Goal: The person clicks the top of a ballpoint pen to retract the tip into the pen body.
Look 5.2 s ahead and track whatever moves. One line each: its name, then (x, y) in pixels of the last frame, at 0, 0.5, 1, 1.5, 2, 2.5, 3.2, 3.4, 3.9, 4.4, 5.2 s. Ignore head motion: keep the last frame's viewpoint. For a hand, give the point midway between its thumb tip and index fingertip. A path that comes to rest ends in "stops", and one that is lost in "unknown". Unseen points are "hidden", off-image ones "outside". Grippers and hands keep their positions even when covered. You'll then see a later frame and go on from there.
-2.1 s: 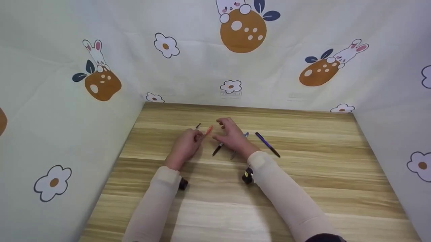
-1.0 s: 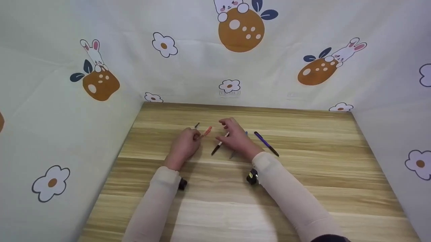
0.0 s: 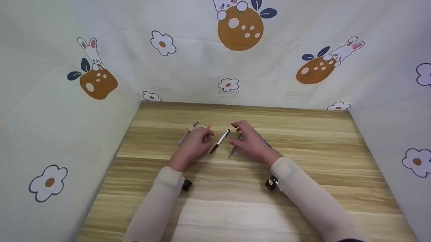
black and white pen: (220, 141) (220, 141) (222, 140) (221, 140) (222, 140) (229, 134) (237, 136) (238, 137) (240, 138) stops
left hand: (209, 141) (215, 144) (216, 145) (216, 146) (217, 144) (224, 141) (233, 142) (234, 143) (236, 145) stops
right hand: (228, 135) (232, 137) (233, 138) (234, 139) (236, 138) (241, 131) (242, 126) (241, 125) stops

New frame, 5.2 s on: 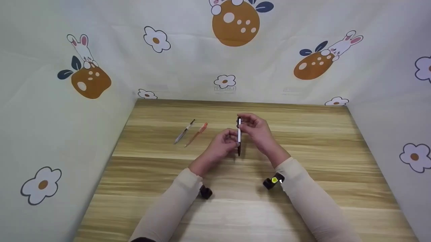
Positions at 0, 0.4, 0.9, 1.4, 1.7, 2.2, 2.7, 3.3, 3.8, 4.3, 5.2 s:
black and white pen: (239, 136) (240, 135) (241, 134) (239, 135) (237, 135) (230, 136) (224, 137) (219, 135) (213, 136) (209, 136) (207, 139)
left hand: (237, 142) (237, 142) (237, 141) (237, 142) (234, 142) (227, 142) (221, 141) (215, 141) (209, 140) (206, 140) (203, 141)
right hand: (236, 122) (237, 122) (236, 121) (236, 121) (235, 122) (232, 125) (230, 127) (225, 129) (221, 130) (217, 130) (216, 131)

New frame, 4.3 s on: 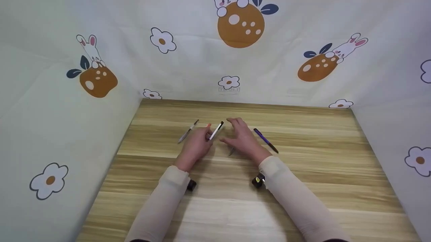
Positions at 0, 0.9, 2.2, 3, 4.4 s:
clear light blue pen: (232, 151) (232, 151) (232, 151) (232, 151) (243, 142)
left hand: (209, 140) (207, 142) (213, 136) (228, 142) (234, 146)
right hand: (221, 131) (220, 132) (234, 132) (249, 140) (256, 144)

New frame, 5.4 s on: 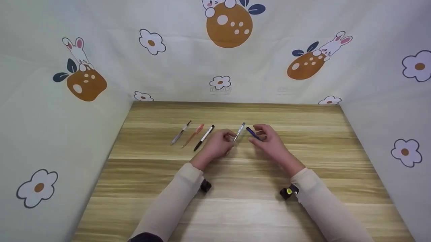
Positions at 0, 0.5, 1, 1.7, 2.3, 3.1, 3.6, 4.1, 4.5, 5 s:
left hand: (233, 142) (236, 142) (239, 144) (240, 145) (241, 145) (241, 144) (240, 144) (238, 144) (233, 144) (227, 144)
right hand: (249, 134) (248, 128) (245, 125) (241, 124) (240, 123) (239, 124) (239, 122) (240, 123) (239, 125) (235, 128)

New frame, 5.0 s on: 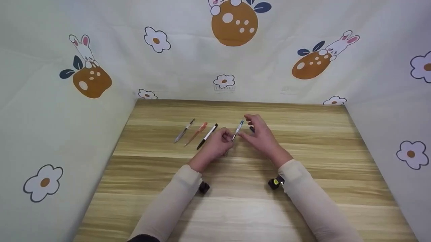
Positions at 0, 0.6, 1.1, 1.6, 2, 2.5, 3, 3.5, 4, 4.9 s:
clear light blue pen: (235, 135) (227, 136) (223, 136) (220, 136) (217, 137) (216, 136) (216, 136) (216, 135) (223, 127) (223, 127)
left hand: (230, 143) (223, 143) (218, 143) (214, 143) (213, 142) (209, 144) (209, 143) (211, 143) (221, 139) (231, 138)
right hand: (238, 127) (233, 128) (230, 129) (228, 130) (225, 129) (226, 130) (226, 130) (227, 131) (232, 132) (247, 136)

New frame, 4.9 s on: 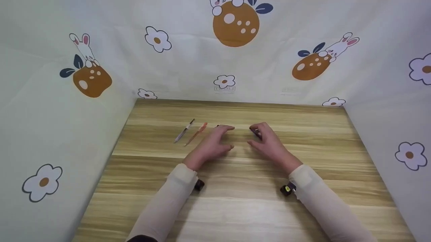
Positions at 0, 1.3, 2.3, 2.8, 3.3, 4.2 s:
purple and black pen: (258, 135) (261, 138) (262, 140) (262, 138) (257, 132) (249, 135)
left hand: (231, 139) (229, 141) (229, 142) (229, 142) (230, 138) (238, 127)
right hand: (247, 136) (258, 142) (261, 143) (261, 141) (255, 138) (244, 142)

